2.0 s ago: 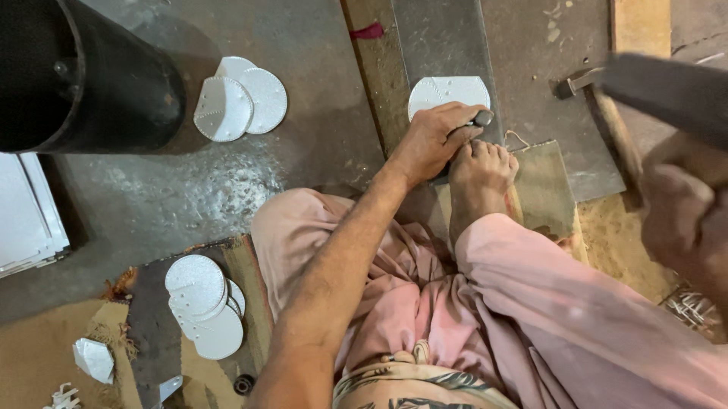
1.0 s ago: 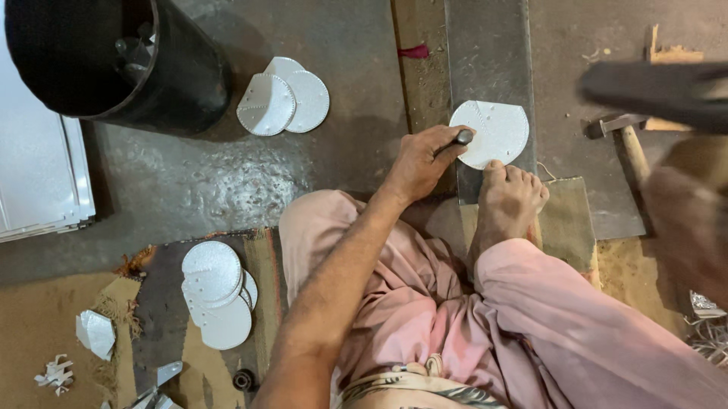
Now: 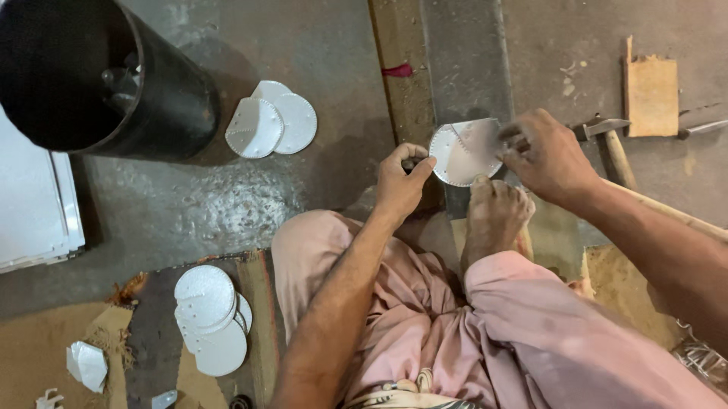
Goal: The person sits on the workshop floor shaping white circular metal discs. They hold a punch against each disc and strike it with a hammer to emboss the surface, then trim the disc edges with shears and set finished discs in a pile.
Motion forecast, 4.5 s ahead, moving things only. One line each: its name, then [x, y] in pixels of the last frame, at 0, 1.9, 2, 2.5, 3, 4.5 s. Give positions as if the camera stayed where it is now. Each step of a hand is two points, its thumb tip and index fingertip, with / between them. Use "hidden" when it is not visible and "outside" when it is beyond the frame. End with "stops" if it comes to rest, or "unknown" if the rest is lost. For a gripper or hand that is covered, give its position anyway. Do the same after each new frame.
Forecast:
steel punch: [409, 165] [224, 209] [304, 192] hidden hidden hidden
white metal disc with flat edge: [466, 152] [511, 150] [514, 150] [500, 170] [506, 145] [439, 191]
white metal disc with flat edge: hidden [256, 161] [335, 146] [458, 161] [492, 153] [386, 190]
left hand: [433, 157]/[427, 153] [256, 203]/[247, 192] [337, 187]/[328, 175] [463, 177]/[448, 135] [452, 171]/[472, 145] [342, 152]/[314, 135]
right hand: [504, 152]/[513, 124] [551, 156]/[551, 147] [563, 159]/[561, 147] [530, 165]/[542, 148] [537, 152]/[542, 124] [473, 199]/[477, 178]

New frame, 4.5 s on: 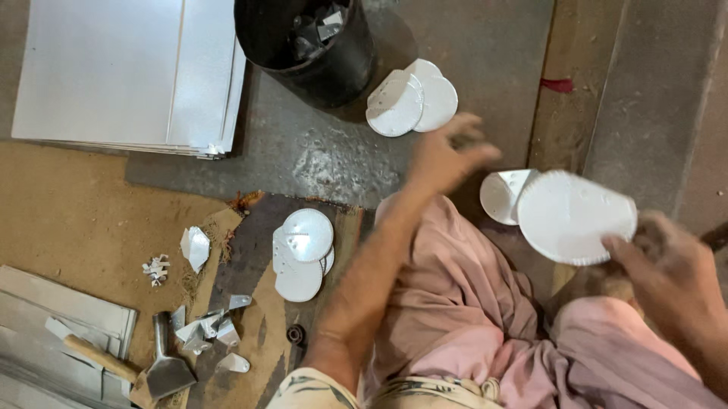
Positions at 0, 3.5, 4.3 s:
steel punch: hidden [247, 203] [540, 236]
white metal disc with flat edge: [572, 218] [345, 156] [345, 156]
white metal disc with flat edge: [394, 103] hidden [621, 199]
white metal disc with flat edge: hidden [306, 181] [617, 198]
left hand: [482, 148]/[457, 124] [278, 200]/[275, 185] [584, 243]/[578, 213]

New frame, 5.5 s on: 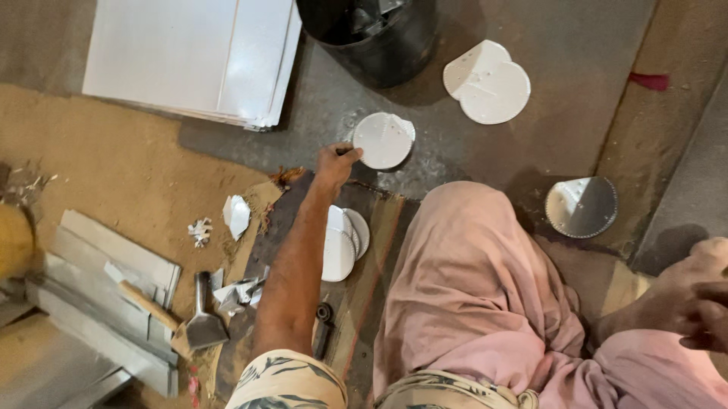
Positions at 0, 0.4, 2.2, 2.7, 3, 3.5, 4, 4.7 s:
steel punch: hidden hidden [297, 257] [520, 264] [379, 175] hidden hidden [498, 170]
white metal disc with flat edge: [497, 92] [497, 92] [636, 257] [620, 246] [440, 148] [386, 146] [383, 147] [378, 148]
white metal disc with flat edge: hidden hidden [352, 223] [617, 250] [437, 149] [386, 145] [381, 146] [374, 148]
white metal disc with flat edge: [470, 66] [470, 66] [470, 66] [470, 66] [470, 66] [470, 66] [478, 74] [558, 221]
left hand: [362, 147]/[358, 147] [480, 106]/[449, 87] [326, 244]/[322, 243] [570, 278]/[567, 259] [398, 176]/[398, 178] [386, 129]/[371, 120] [474, 103]/[444, 68] [532, 187]/[531, 175]
right hand: [708, 312]/[700, 301] [710, 323]/[700, 309] [664, 252]/[658, 239] [666, 270]/[683, 252] [667, 266]/[663, 250] [724, 320]/[714, 311] [707, 333]/[695, 320] [640, 230]/[646, 207]

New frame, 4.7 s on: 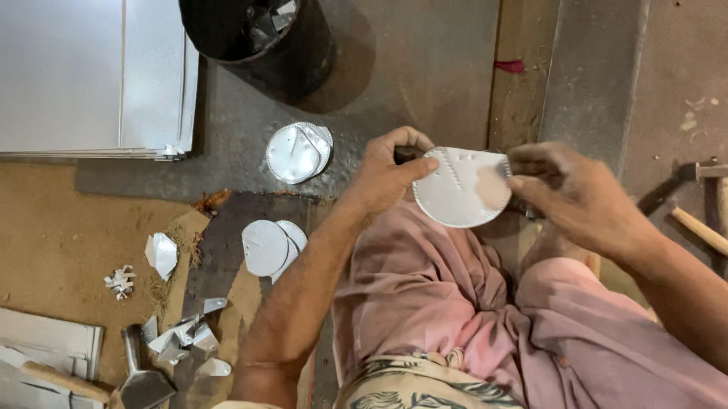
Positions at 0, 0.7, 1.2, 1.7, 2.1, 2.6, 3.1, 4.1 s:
wooden-handled hammer: [694, 226] [694, 226] [694, 226] [694, 226] [694, 226] [684, 242] outside [674, 261]
steel punch: [405, 153] [421, 177] [436, 179] [459, 165] [545, 118] [575, 147] [578, 157] [513, 153]
white metal disc with flat edge: [461, 186] [494, 207] [505, 208] [605, 138] [598, 130] [598, 130] [598, 130] [578, 135]
left hand: [435, 163]/[433, 153] [454, 178]/[455, 175] [464, 177]/[464, 177] [462, 172]/[467, 138] [555, 134]/[563, 112] [578, 156]/[591, 137] [577, 165]/[592, 146] [541, 156]/[523, 154]
right hand: [520, 180]/[523, 162] [537, 194]/[520, 196] [551, 202]/[536, 205] [655, 133]/[658, 124] [659, 116]/[658, 110] [694, 275]/[708, 273] [683, 224]/[697, 239] [675, 199]/[676, 200]

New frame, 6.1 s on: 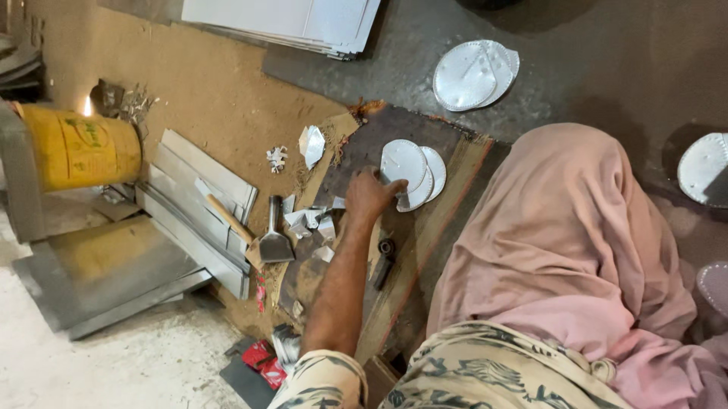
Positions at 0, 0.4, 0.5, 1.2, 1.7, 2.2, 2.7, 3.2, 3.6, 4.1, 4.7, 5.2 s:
steel punch: hidden [368, 179] hidden hidden hidden hidden hidden hidden [441, 91] [460, 75] [407, 135] [375, 171]
white metal disc with flat edge: hidden hidden hidden outside outside [658, 328] [644, 319] [713, 322] [494, 83] [474, 73] [459, 78] [459, 78]
white metal disc with flat edge: [403, 165] [403, 168] [400, 170] [415, 185] [618, 289] [620, 322] [632, 317] [708, 322] [492, 85] [473, 74] [461, 79] [461, 79]
left hand: [400, 182]/[374, 174] [387, 183]/[378, 180] [383, 185]/[375, 183] [412, 163]/[423, 154] [646, 235]/[706, 277] [627, 226]/[720, 293] [668, 252]/[681, 283] [677, 305]/[693, 288] [473, 88]/[472, 82] [479, 71]/[468, 57] [415, 189]/[387, 155] [397, 179]/[385, 170]

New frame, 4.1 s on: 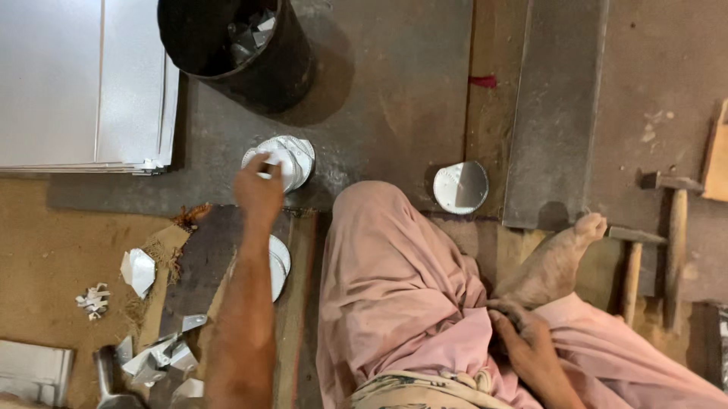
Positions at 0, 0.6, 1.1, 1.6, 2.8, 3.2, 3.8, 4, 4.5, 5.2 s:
steel punch: [266, 169] [240, 229] [220, 273] hidden hidden hidden hidden hidden [432, 187] hidden
white metal disc with flat edge: [461, 187] [461, 187] [461, 187] [461, 187] [461, 187] [461, 187] [461, 187] [451, 185] [472, 147] [524, 181]
white metal disc with wedge notch: [276, 276] [259, 273] [257, 277] [416, 326] [449, 342] [463, 352] [697, 216] [642, 171] [537, 192] [570, 188]
left hand: [280, 163]/[268, 155] [265, 276]/[226, 253] [245, 272]/[232, 268] [384, 350]/[386, 342] [412, 325]/[426, 313] [432, 335]/[449, 325] [443, 179]/[427, 166] [434, 174]/[426, 167] [445, 141]/[446, 136] [500, 168]/[501, 158]
right hand: [496, 317]/[487, 310] [494, 302]/[491, 301] [496, 307]/[489, 306] [477, 282]/[452, 285] [487, 340]/[483, 322] [497, 341]/[491, 323] [727, 202]/[724, 185] [708, 162]/[702, 144] [569, 182]/[571, 173] [582, 178]/[587, 172]

